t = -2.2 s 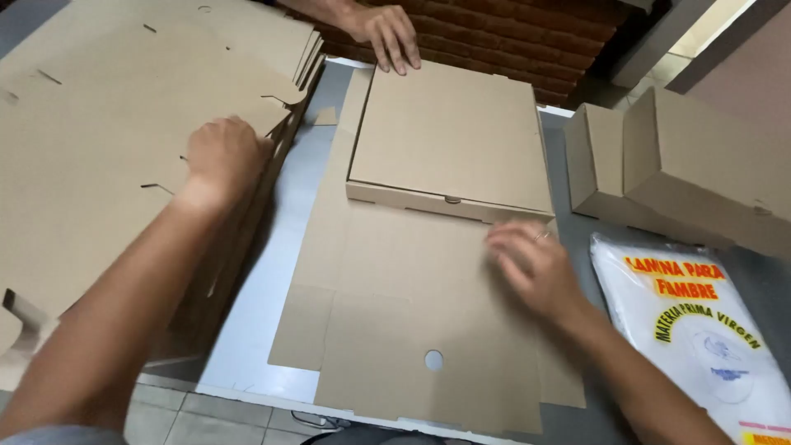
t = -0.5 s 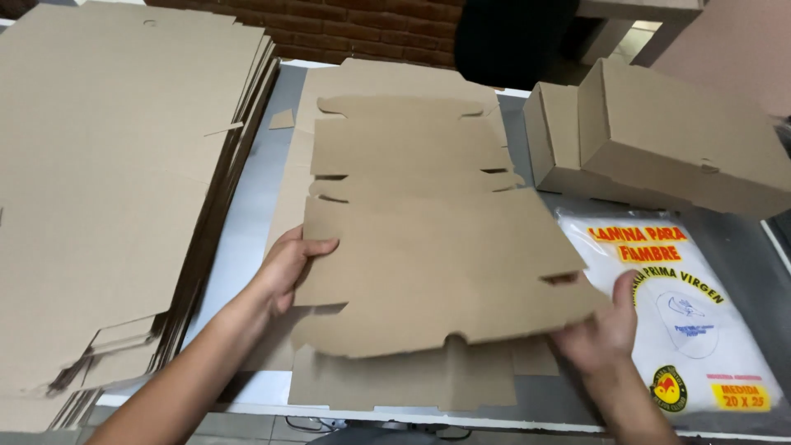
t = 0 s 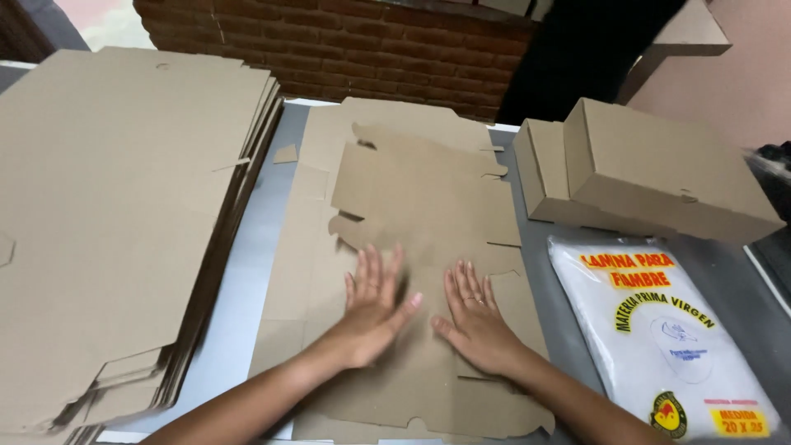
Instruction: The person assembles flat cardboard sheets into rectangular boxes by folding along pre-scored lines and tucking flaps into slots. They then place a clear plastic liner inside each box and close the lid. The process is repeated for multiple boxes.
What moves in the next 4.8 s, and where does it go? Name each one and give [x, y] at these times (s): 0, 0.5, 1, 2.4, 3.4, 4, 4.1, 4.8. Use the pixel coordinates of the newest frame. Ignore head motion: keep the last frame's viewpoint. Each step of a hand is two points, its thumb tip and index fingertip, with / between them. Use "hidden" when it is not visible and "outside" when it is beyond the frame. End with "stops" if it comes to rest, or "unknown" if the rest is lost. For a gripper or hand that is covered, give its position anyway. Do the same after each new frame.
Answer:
brown die-cut cardboard box blank: [423, 266] [423, 273] [420, 273] [414, 239] [408, 230] [406, 228] [405, 231] [404, 236]
left hand: [420, 295]/[395, 244] [416, 310]/[392, 258] [400, 313]/[371, 262] [386, 362]/[372, 319] [349, 354]/[391, 337] [358, 339]/[377, 304] [355, 331]/[354, 323] [421, 320]/[407, 290]
right hand: [430, 317]/[447, 268] [426, 364]/[433, 294] [439, 371]/[425, 314] [458, 372]/[479, 323] [490, 387]/[484, 312] [477, 319]/[469, 306] [475, 319]/[472, 320] [411, 349]/[408, 292]

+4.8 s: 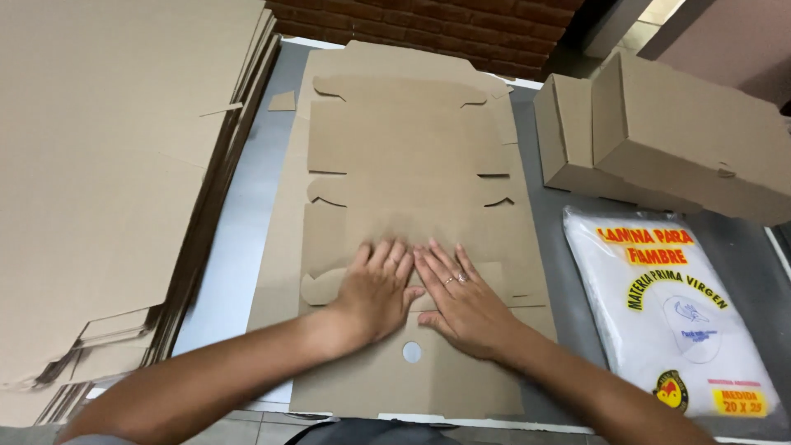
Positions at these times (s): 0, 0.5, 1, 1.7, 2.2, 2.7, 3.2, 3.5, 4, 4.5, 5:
brown die-cut cardboard box blank: [410, 200] [409, 207] [407, 205] [400, 218] [412, 223] [416, 226] [416, 222] [418, 222] [420, 214] [420, 220] [418, 238]
left hand: [424, 289]/[410, 257] [363, 289]/[347, 243] [364, 277]/[355, 236] [322, 210]/[299, 140] [320, 204]/[291, 178] [417, 234]/[420, 197] [344, 212]/[306, 165] [367, 216]/[340, 179] [394, 232]/[371, 193] [342, 152]/[312, 128] [410, 130]/[383, 124]
right hand: [412, 319]/[412, 259] [468, 296]/[468, 250] [451, 301]/[442, 257] [478, 300]/[465, 289] [498, 263]/[509, 213] [472, 243]/[462, 218] [478, 232]/[518, 198] [454, 245]/[463, 212] [451, 239]/[459, 208] [503, 167]/[517, 158] [466, 139]/[480, 134]

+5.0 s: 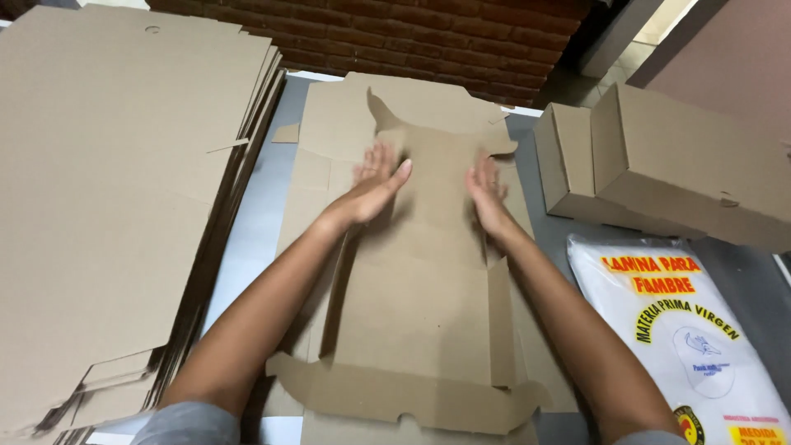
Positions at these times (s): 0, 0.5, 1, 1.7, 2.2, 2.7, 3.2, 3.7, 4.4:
brown die-cut cardboard box blank: [423, 262] [420, 255] [423, 258] [421, 260] [417, 261] [417, 259] [415, 265] [427, 278] [430, 287]
left hand: [415, 158]/[387, 149] [399, 166]/[382, 142] [384, 142]/[371, 138] [393, 144]/[393, 105] [419, 153]/[391, 127] [415, 159]/[385, 105] [356, 144]/[389, 118] [378, 150]/[392, 141] [377, 175]/[401, 165]
right hand: [470, 164]/[484, 157] [435, 179]/[461, 163] [493, 152]/[498, 158] [469, 161]/[479, 137] [451, 161]/[470, 143] [450, 169]/[488, 131] [497, 178]/[505, 146] [442, 177]/[441, 142] [443, 169]/[426, 164]

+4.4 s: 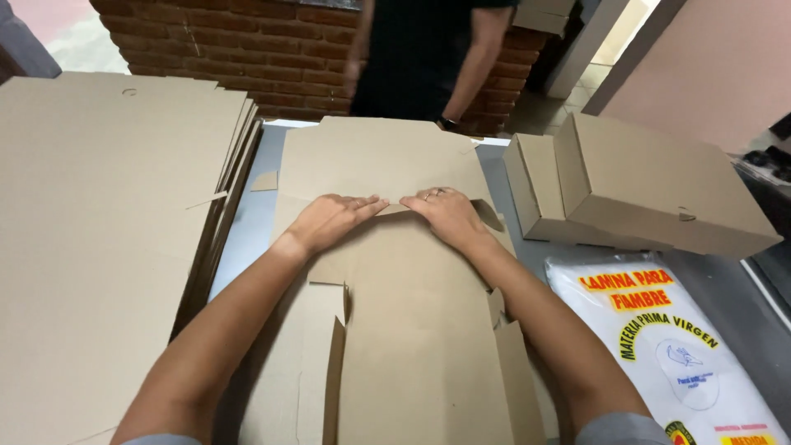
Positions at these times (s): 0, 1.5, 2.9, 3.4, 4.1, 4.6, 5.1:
brown die-cut cardboard box blank: [418, 321] [424, 342] [361, 278] [347, 303] [342, 307] stops
left hand: [356, 215]/[379, 204] [369, 225]/[377, 190] [406, 375]/[387, 363] [434, 357]/[425, 365] [432, 359]/[421, 377] [436, 364]/[432, 370] [422, 285]/[415, 279]
right hand: [420, 204]/[403, 201] [486, 218]/[491, 188] [487, 410]/[473, 400] [499, 367]/[500, 348] [495, 359]/[499, 362] [464, 373]/[465, 375] [507, 284]/[508, 261]

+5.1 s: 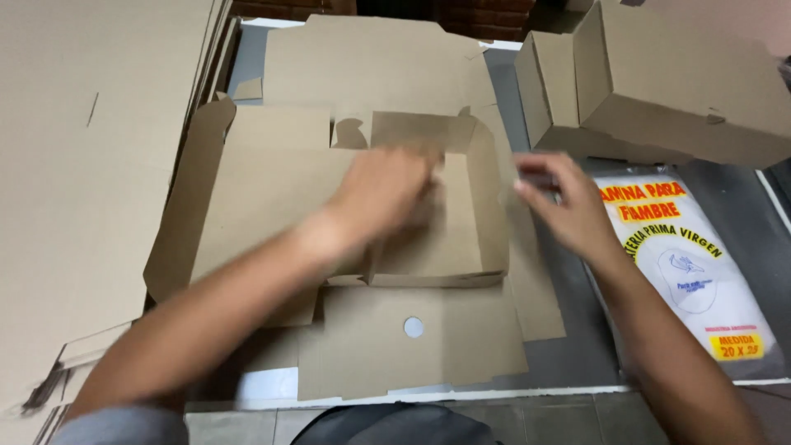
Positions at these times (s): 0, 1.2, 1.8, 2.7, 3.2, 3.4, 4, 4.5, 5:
brown die-cut cardboard box blank: [336, 213] [333, 215] [336, 209] [350, 221] [368, 219] [372, 224] [373, 237] [352, 232] [236, 227]
left hand: [424, 189]/[417, 184] [425, 144]/[442, 126] [427, 138]/[437, 135] [411, 150]/[425, 128] [428, 153]/[460, 123] [405, 149]/[427, 110] [194, 253]/[242, 229] [188, 245]/[191, 250] outside
right hand: [514, 188]/[516, 164] [464, 141]/[448, 129] [477, 139]/[462, 137] [495, 173]/[495, 130] [510, 191]/[523, 136] [497, 191]/[504, 143] [380, 329]/[354, 289] [435, 288]/[404, 286] [345, 292]/[299, 288]

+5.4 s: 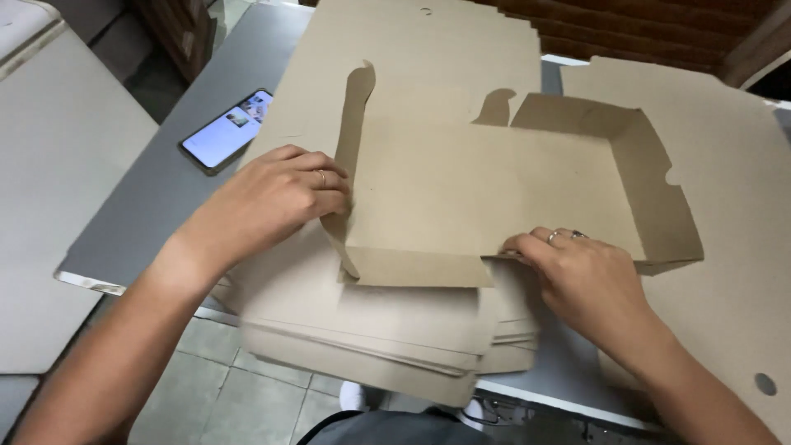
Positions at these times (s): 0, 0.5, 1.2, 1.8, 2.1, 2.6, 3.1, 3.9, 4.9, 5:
brown die-cut cardboard box blank: [494, 192] [453, 178] [390, 161] [375, 139] [374, 138] [380, 146] [383, 151] [416, 174] stops
left hand: [328, 208]/[337, 208] [280, 203]/[310, 195] [219, 206]/[225, 210] [253, 175]/[225, 150] [250, 172]/[222, 149] [261, 183]/[249, 167] [244, 136]/[243, 114] [280, 60]/[288, 69] [337, 80]/[320, 61] [285, 56]/[322, 58]
right hand: [561, 269]/[515, 251] [368, 297]/[370, 240] [356, 199]/[348, 205] [322, 211]/[311, 215] [320, 210]/[310, 216] [315, 210]/[320, 216] [314, 190]/[322, 198] [356, 90]/[367, 94] [354, 78]/[353, 67] [358, 75]/[356, 69]

